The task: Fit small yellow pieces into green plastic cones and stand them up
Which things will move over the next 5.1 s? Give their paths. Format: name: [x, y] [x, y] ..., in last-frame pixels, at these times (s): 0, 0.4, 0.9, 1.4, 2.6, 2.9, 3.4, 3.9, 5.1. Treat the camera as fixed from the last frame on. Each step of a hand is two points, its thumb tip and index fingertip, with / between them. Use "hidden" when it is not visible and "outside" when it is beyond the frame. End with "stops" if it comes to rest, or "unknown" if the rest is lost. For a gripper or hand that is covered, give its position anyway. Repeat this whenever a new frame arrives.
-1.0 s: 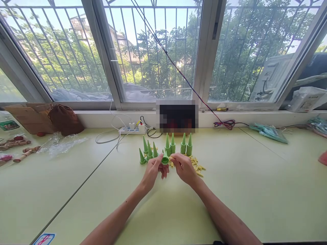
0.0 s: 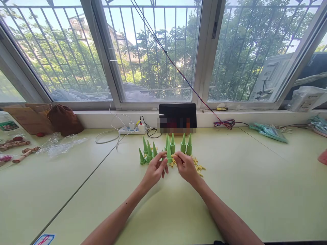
green plastic cone: [169, 153] [169, 153] [169, 154] [167, 157] [168, 163] [167, 159] [168, 156] [168, 154] [167, 161]
left hand: [168, 159]/[169, 154] [168, 159]/[169, 153] [168, 159]/[169, 154] [165, 155]/[165, 170] [168, 159]/[165, 166] [169, 161]/[166, 166] [169, 161]/[168, 162] [166, 159]/[165, 160] [165, 155]/[169, 169]

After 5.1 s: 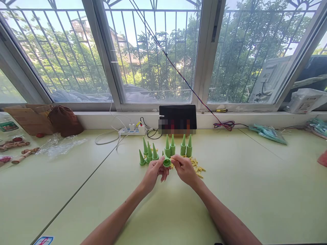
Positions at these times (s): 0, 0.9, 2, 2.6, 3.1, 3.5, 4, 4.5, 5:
left hand: [165, 157]/[169, 171] [169, 162]/[168, 168] [166, 163]/[171, 155] [162, 155]/[162, 163] [166, 156]/[165, 171] [167, 158]/[165, 170] [169, 161]/[164, 167] [169, 163]/[166, 167] [166, 163]/[168, 158]

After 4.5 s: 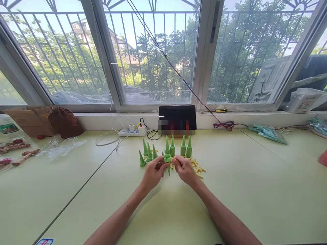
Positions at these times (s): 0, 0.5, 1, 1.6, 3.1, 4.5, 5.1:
left hand: [169, 163]/[166, 167] [166, 163]/[169, 158] [164, 158]/[165, 167] [166, 157]/[169, 172] [164, 156]/[167, 167] [171, 164]/[168, 168] [171, 161]/[169, 168]

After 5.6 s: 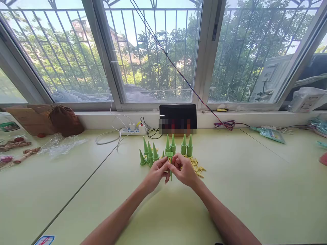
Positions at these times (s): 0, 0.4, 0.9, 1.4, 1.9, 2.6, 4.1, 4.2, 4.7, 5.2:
right hand: [169, 164]/[174, 165] [169, 165]/[174, 167] [170, 166]/[175, 167] [170, 167]/[174, 166] [170, 167]/[177, 168] [170, 165]/[176, 170] [168, 166]/[175, 171] [168, 166]/[175, 171] [167, 167]/[177, 172] [171, 160]/[176, 165]

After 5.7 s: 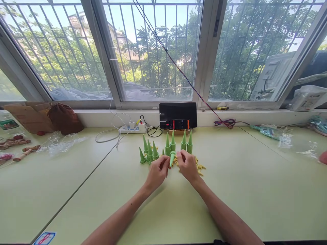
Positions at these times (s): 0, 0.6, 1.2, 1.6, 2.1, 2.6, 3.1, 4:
left hand: [172, 160]/[171, 163] [172, 163]/[170, 165] [171, 164]/[170, 163] [174, 165]/[167, 173] [178, 174]/[172, 182] [178, 175]/[172, 183] [172, 173]/[174, 179] [172, 170]/[175, 175]
right hand: [178, 152]/[182, 161] [180, 150]/[183, 160] [178, 158]/[176, 158] [177, 160]/[173, 160] [177, 161]/[174, 162] [176, 162]/[175, 163] [176, 159]/[175, 160] [179, 154]/[177, 156]

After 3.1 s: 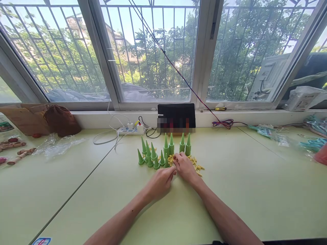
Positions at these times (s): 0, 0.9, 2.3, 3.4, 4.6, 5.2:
left hand: [171, 174]/[173, 180] [171, 172]/[174, 177] [172, 166]/[169, 173] [170, 164]/[168, 172] [171, 163]/[168, 156] [170, 163]/[168, 168]
right hand: [175, 161]/[174, 161] [178, 155]/[175, 157] [172, 159]/[174, 162] [171, 156]/[174, 164] [177, 150]/[177, 156] [176, 150]/[177, 154]

